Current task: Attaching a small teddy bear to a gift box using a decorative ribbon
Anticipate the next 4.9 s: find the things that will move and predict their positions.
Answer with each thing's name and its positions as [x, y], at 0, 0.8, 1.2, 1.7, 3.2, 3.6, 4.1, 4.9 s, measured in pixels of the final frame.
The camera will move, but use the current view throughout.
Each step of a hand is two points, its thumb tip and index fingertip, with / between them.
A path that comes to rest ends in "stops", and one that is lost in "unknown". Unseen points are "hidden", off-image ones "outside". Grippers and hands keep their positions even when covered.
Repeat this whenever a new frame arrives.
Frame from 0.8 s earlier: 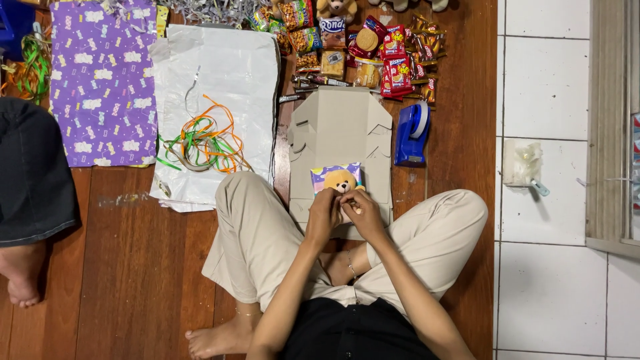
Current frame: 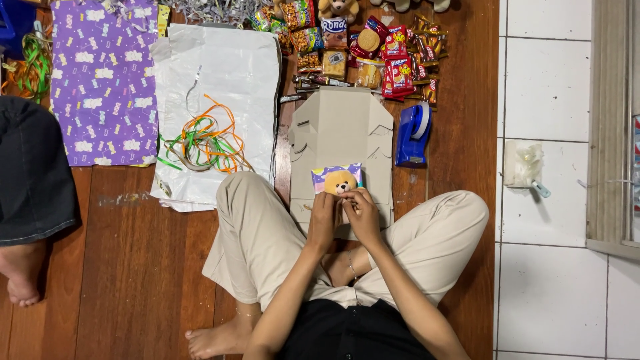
small tan teddy bear: [341, 193] [342, 197] [342, 197] [342, 197] [357, 197] [349, 190] [350, 190] [355, 206]
gold ribbon: [340, 198] [343, 201] [344, 201] [344, 201] [358, 204] [351, 198] [352, 198] [355, 202]
left hand: [338, 202]/[339, 201] [334, 204]/[329, 206] [331, 207]/[325, 207] [325, 204]/[328, 202] [341, 204]/[324, 177] [325, 197]/[317, 182] [329, 203]/[315, 179] [338, 202]/[318, 180]
right hand: [344, 201]/[341, 196] [358, 192]/[357, 192] [366, 194]/[367, 195] [362, 202]/[363, 196] [372, 202]/[365, 203] [373, 193]/[366, 193] [372, 185]/[363, 183] [332, 195]/[329, 192]

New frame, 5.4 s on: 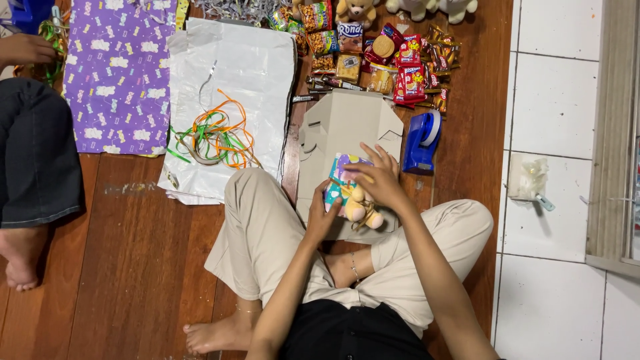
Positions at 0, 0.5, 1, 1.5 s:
small tan teddy bear: [362, 203] [348, 185] stops
gold ribbon: [364, 207] [347, 191] stops
left hand: [342, 197]/[328, 178] [316, 189]/[319, 179] [326, 183]/[323, 166] [326, 182]/[323, 164]
right hand: [353, 177]/[343, 168] [379, 193]/[373, 183] [366, 193]/[364, 182] [366, 188]/[366, 175]

